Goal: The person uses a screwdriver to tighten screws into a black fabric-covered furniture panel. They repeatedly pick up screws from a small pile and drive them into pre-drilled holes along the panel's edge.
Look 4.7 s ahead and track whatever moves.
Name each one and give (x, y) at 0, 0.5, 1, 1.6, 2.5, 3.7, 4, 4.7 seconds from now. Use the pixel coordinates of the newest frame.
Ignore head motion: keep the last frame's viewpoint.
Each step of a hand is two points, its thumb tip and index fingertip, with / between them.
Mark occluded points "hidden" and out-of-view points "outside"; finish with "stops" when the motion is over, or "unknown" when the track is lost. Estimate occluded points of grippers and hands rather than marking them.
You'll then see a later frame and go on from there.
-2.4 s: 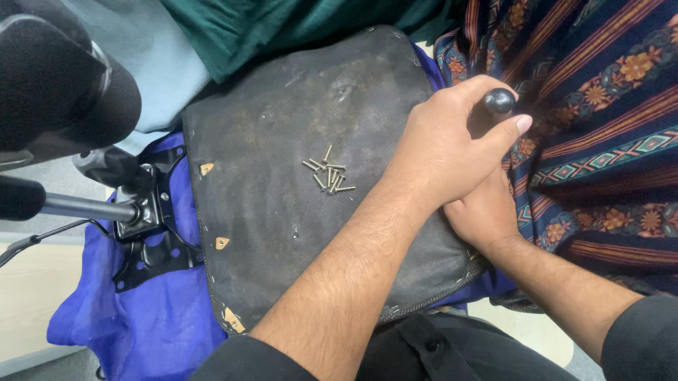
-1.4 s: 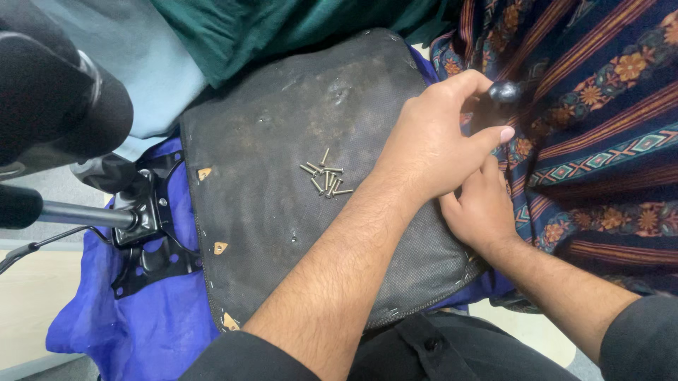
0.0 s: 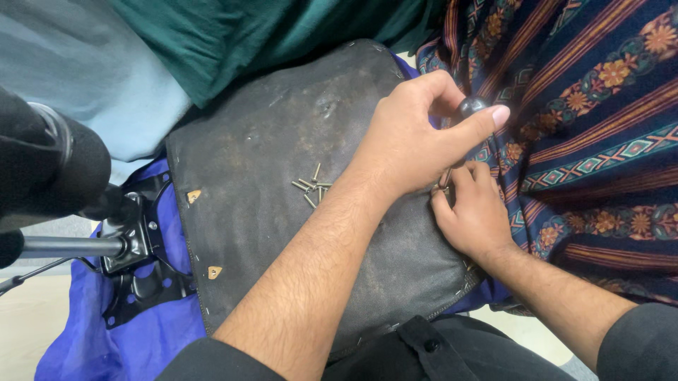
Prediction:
black-handled screwdriver: (466, 119) (455, 120) (452, 105) (455, 110) (452, 126) (459, 115) (458, 114) (463, 124)
left hand: (498, 121)/(458, 122) (509, 116)/(477, 123) (468, 104)/(475, 83) (503, 108)/(473, 88) (498, 137)/(474, 101) (478, 134)/(466, 97) (477, 135)/(465, 101) (508, 140)/(456, 100)
right hand: (439, 192)/(450, 177) (435, 192)/(448, 167) (437, 191)/(448, 174) (436, 192)/(448, 172) (434, 188)/(450, 163) (440, 191)/(442, 168) (442, 190)/(439, 175) (438, 187)/(443, 166)

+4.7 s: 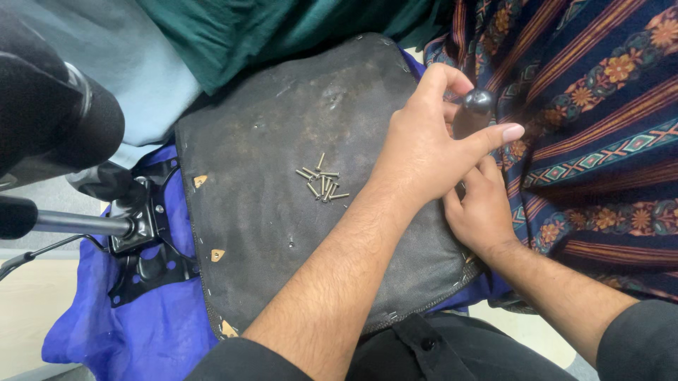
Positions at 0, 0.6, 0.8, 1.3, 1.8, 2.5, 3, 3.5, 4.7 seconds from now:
black-handled screwdriver: (472, 116) (479, 122) (483, 114) (486, 117) (496, 108) (493, 106) (485, 121) (482, 108) (470, 123)
left hand: (518, 133)/(466, 92) (524, 141)/(478, 107) (499, 134)/(494, 92) (531, 133)/(496, 103) (525, 131)/(500, 93) (492, 140)/(502, 76) (528, 140)/(484, 104) (504, 134)/(484, 93) (517, 140)/(469, 122)
right hand: (444, 182)/(450, 161) (447, 185)/(449, 163) (450, 184)/(453, 158) (449, 182)/(460, 150) (450, 183)/(457, 153) (444, 180)/(449, 159) (443, 184)/(453, 154) (448, 185)/(458, 164) (446, 185)/(456, 153)

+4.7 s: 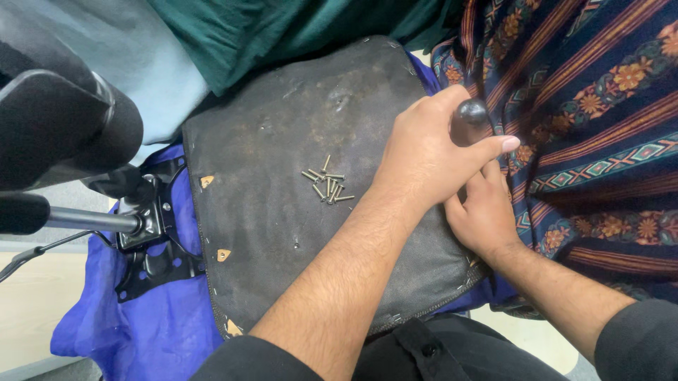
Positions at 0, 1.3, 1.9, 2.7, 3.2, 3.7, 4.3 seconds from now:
black-handled screwdriver: (469, 125) (469, 117) (463, 124) (473, 121) (482, 109) (471, 111) (450, 106)
left hand: (516, 143)/(467, 124) (498, 138)/(480, 96) (519, 134)/(470, 134) (523, 131)/(476, 105) (506, 132)/(489, 73) (489, 135)/(482, 70) (476, 118)/(454, 78)
right hand: (445, 186)/(456, 154) (443, 186)/(454, 156) (441, 189)/(453, 163) (442, 189)/(453, 160) (443, 186)/(454, 165) (442, 186)/(456, 160) (449, 186)/(457, 173)

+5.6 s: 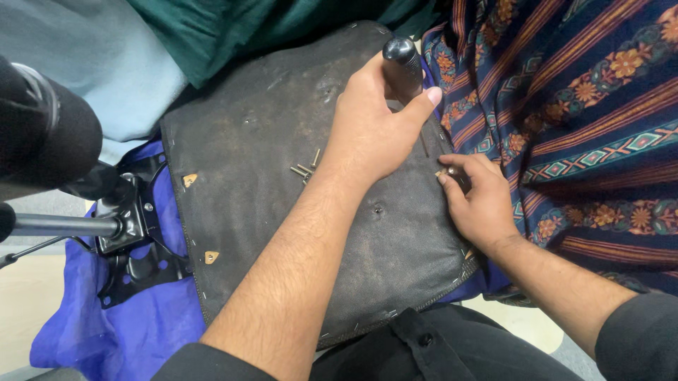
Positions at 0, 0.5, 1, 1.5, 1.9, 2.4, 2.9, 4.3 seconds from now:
black-handled screwdriver: (407, 83) (412, 88) (411, 101) (405, 115) (406, 116) (407, 123) (400, 115) (233, 161)
brass-colored screw: (449, 170) (448, 171) (450, 170) (449, 172) (450, 169) (448, 168) (448, 166) (301, 174)
left hand: (436, 93)/(419, 75) (444, 98)/(425, 95) (439, 111)/(425, 105) (435, 123)/(425, 116) (435, 120)/(424, 112) (435, 131)/(425, 121) (431, 117)/(418, 108) (255, 151)/(239, 147)

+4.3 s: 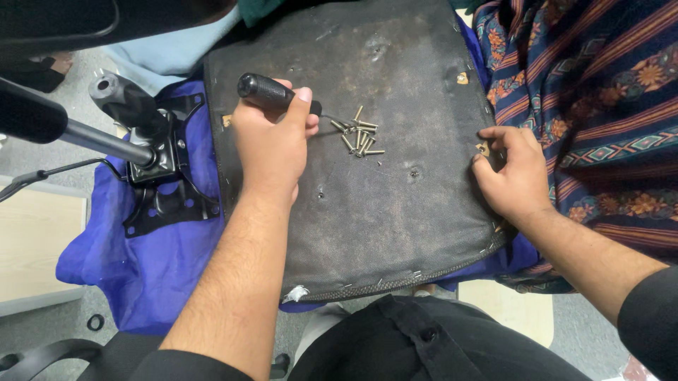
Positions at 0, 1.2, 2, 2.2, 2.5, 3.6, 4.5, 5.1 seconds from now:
black-handled screwdriver: (284, 99) (532, 32) outside outside outside (515, 1) (509, 9) (500, 17)
left hand: (307, 91)/(290, 87) (476, 59)/(468, 15) (336, 155)/(306, 110) (337, 153)/(307, 110) (335, 154)/(305, 112) (332, 162)/(305, 123) (323, 164)/(289, 127) (319, 165)/(289, 130)
right hand: (480, 157)/(486, 134) (509, 41)/(551, 0) outside outside outside outside outside outside

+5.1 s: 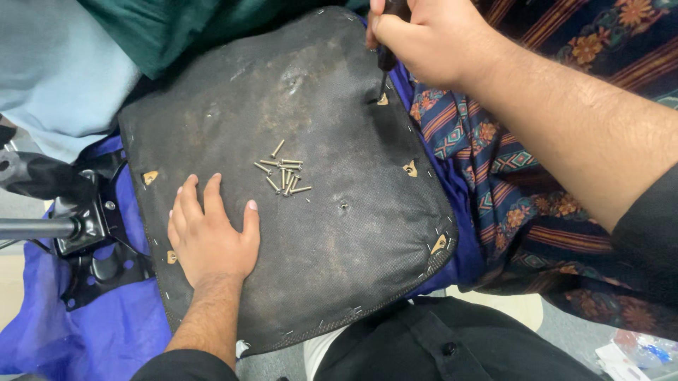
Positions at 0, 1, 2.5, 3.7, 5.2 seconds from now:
black-handled screwdriver: (388, 44) (385, 32) (382, 32) (378, 36) (392, 41)
right hand: (383, 22)/(377, 19) outside outside outside/(362, 1) outside

